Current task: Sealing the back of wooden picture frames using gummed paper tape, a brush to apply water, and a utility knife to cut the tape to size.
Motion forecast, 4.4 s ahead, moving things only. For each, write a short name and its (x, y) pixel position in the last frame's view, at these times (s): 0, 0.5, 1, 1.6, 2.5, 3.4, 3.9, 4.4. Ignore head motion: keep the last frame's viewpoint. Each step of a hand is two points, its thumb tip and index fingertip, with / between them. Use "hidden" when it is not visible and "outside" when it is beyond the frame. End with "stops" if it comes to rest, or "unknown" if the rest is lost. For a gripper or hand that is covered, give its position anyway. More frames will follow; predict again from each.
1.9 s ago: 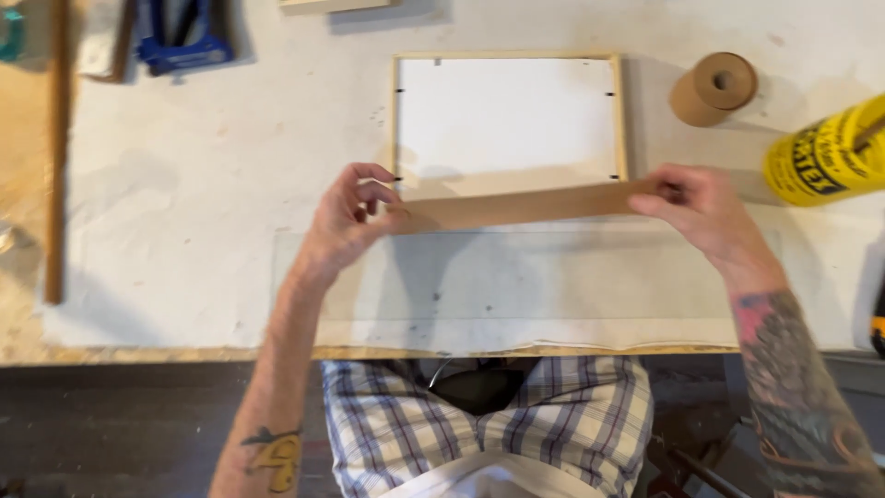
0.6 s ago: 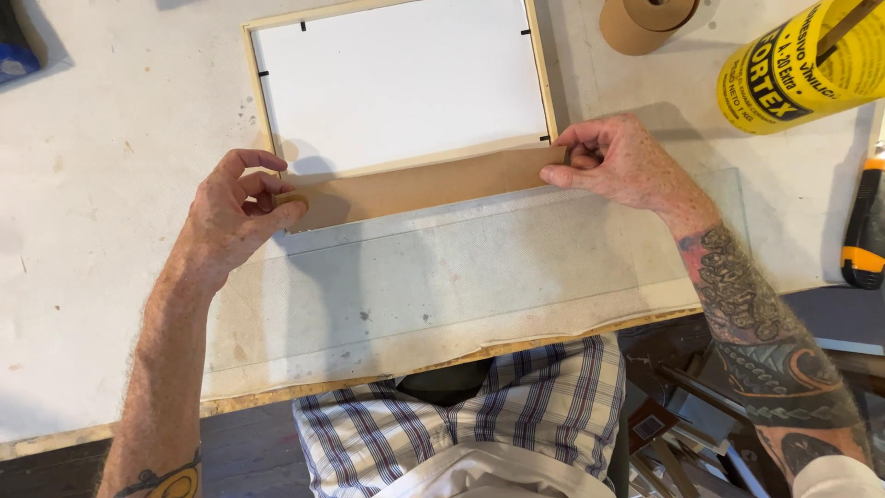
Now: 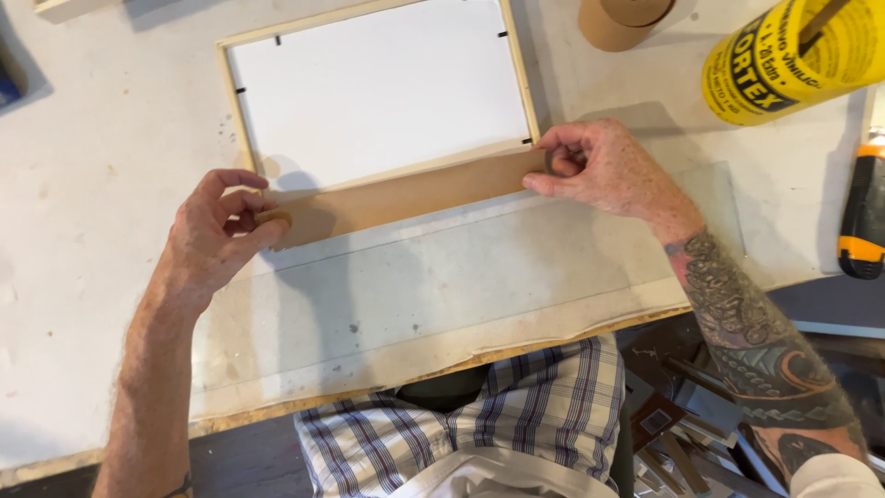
strip of brown gummed paper tape: (404, 198) (410, 198) (412, 199) (409, 200) (406, 199) (435, 188) (424, 195) (419, 197)
right hand: (528, 183)/(531, 162) (537, 189)/(554, 155) (535, 190)/(554, 152) (532, 192)/(553, 152) (534, 188)/(557, 150) (584, 168)/(606, 122) (568, 174)/(590, 133) (562, 174)/(588, 138)

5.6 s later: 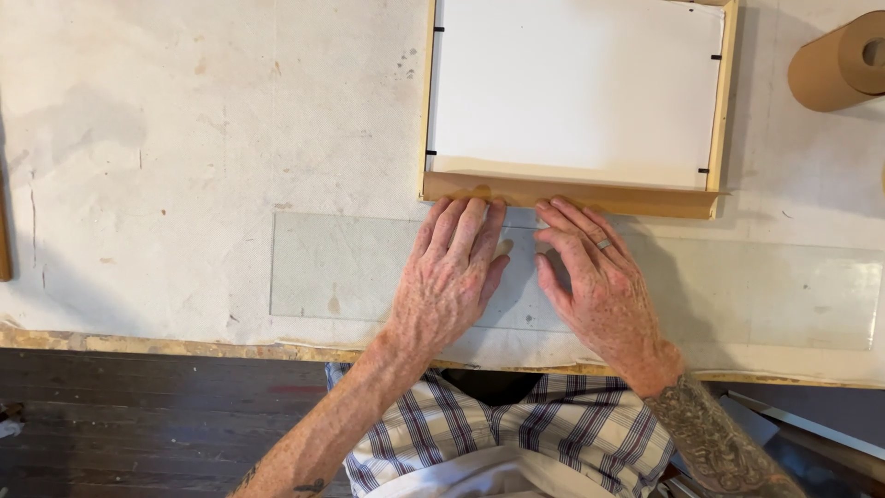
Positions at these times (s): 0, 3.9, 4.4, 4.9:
left hand: (504, 255)/(499, 202) outside outside outside
right hand: (542, 254)/(539, 237) outside outside outside

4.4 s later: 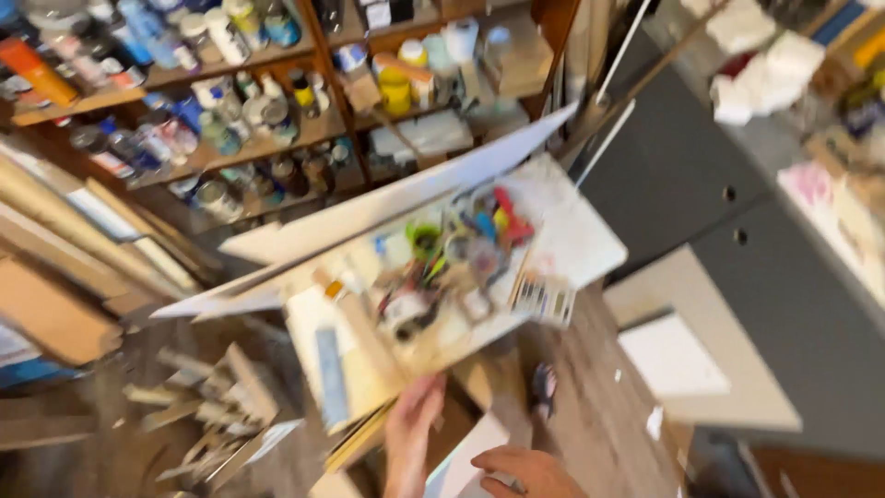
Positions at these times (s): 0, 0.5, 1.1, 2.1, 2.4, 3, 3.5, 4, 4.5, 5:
stained grey rag: (477, 257) (477, 257) (492, 250) outside outside outside outside outside outside outside
left hand: (438, 393)/(434, 375) (544, 318)/(548, 319) (593, 386)/(589, 383) outside outside outside unknown
right hand: (484, 479)/(477, 465) (582, 260)/(574, 261) (489, 244)/(491, 240) (520, 482)/(504, 478) outside outside outside outside unknown

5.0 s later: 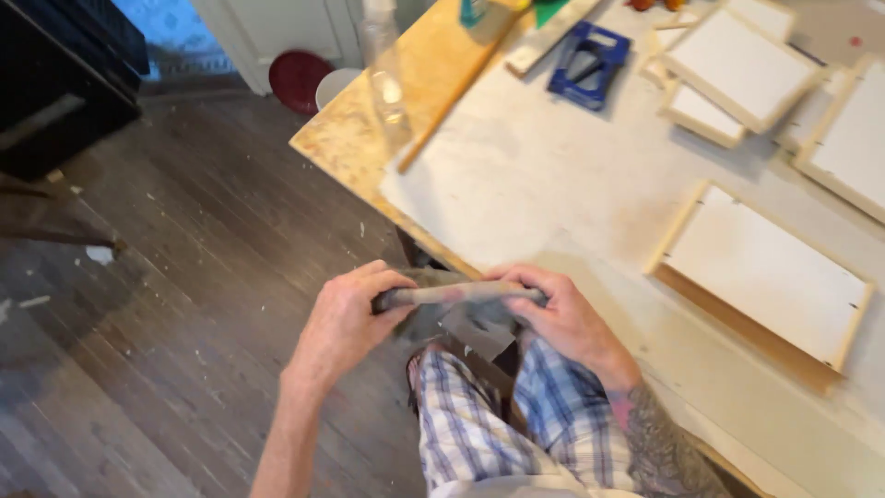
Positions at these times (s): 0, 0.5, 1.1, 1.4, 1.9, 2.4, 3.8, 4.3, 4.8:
stained grey rag: (459, 302) (572, 316) (516, 205) stops
left hand: (414, 312)/(415, 294) (610, 312)/(620, 293) (612, 258)/(607, 236) (653, 273)/(653, 270) (645, 268)/(648, 265) (640, 270)/(648, 267) (663, 281)/(665, 278) (658, 280)/(658, 275) (653, 280)/(666, 259)
right hand: (503, 302)/(493, 299) (581, 381)/(624, 320) (729, 340)/(730, 330) (695, 300)/(695, 297) (655, 273)/(656, 269) (653, 274)/(657, 272) (797, 388)/(800, 377) (703, 325)/(705, 313) (668, 309)/(667, 291)

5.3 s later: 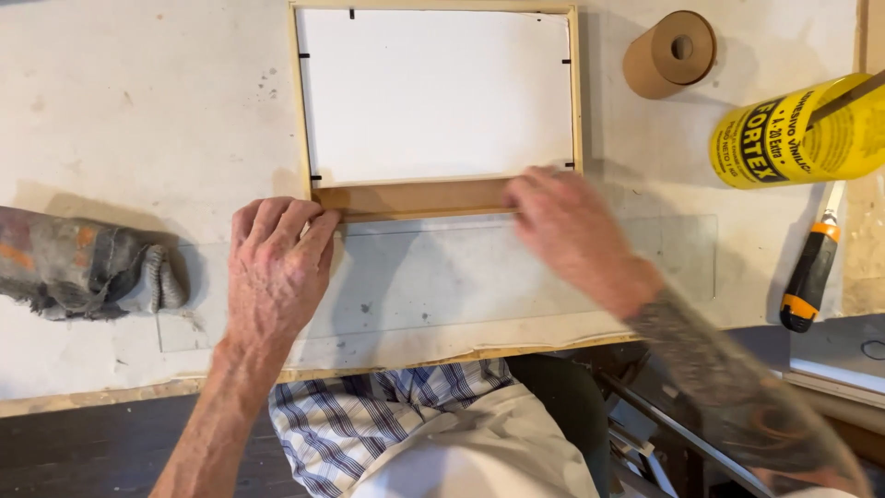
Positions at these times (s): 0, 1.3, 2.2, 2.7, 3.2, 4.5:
stained grey rag: (83, 266) (256, 292) (425, 187) (334, 167) (362, 169) (583, 131)
left hand: (323, 225)/(334, 221) (251, 320)/(190, 285) (463, 269)/(404, 222) stops
right hand: (521, 221)/(514, 210) (352, 325)/(320, 229) (447, 189)/(405, 202) (350, 210)/(327, 211) (382, 205)/(359, 213) (643, 169)/(572, 178)

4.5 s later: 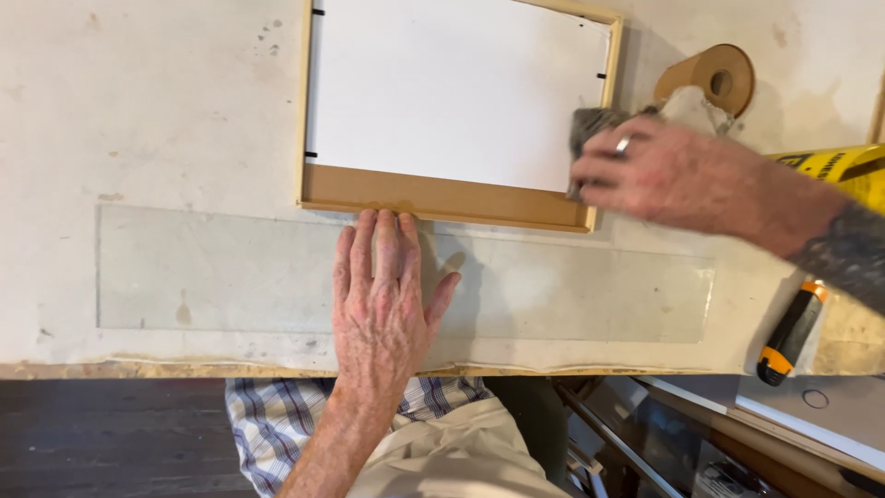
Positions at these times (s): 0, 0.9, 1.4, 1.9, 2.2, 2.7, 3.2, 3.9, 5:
strip of brown gummed paper tape: (442, 198) (442, 198) (442, 198) (442, 198) (442, 198) (442, 198) (442, 198) (442, 198) outside
wooden picture frame with white backing: (456, 102) (456, 102) (456, 102) (456, 102) (456, 102) (456, 102) (456, 102) (459, 106) (476, 93)
stained grey rag: (600, 141) (596, 170) (511, 159) (302, 114) (477, 153) (364, 175) (595, 215) (704, 236) (704, 236)
left hand: (456, 270)/(402, 215) (464, 274)/(402, 218) (476, 283)/(403, 213) (472, 286)/(399, 213) (441, 283)/(395, 216) (305, 244)/(293, 179) (293, 251)/(285, 185) (494, 263)/(453, 226) outside
right hand: (655, 192)/(581, 189) (621, 197)/(584, 212) (516, 203)/(496, 202) (313, 177)/(297, 186) (505, 196)/(463, 202) (349, 215)/(330, 210) (589, 249)/(569, 230) (461, 9)/outside (509, 233)/(480, 223)

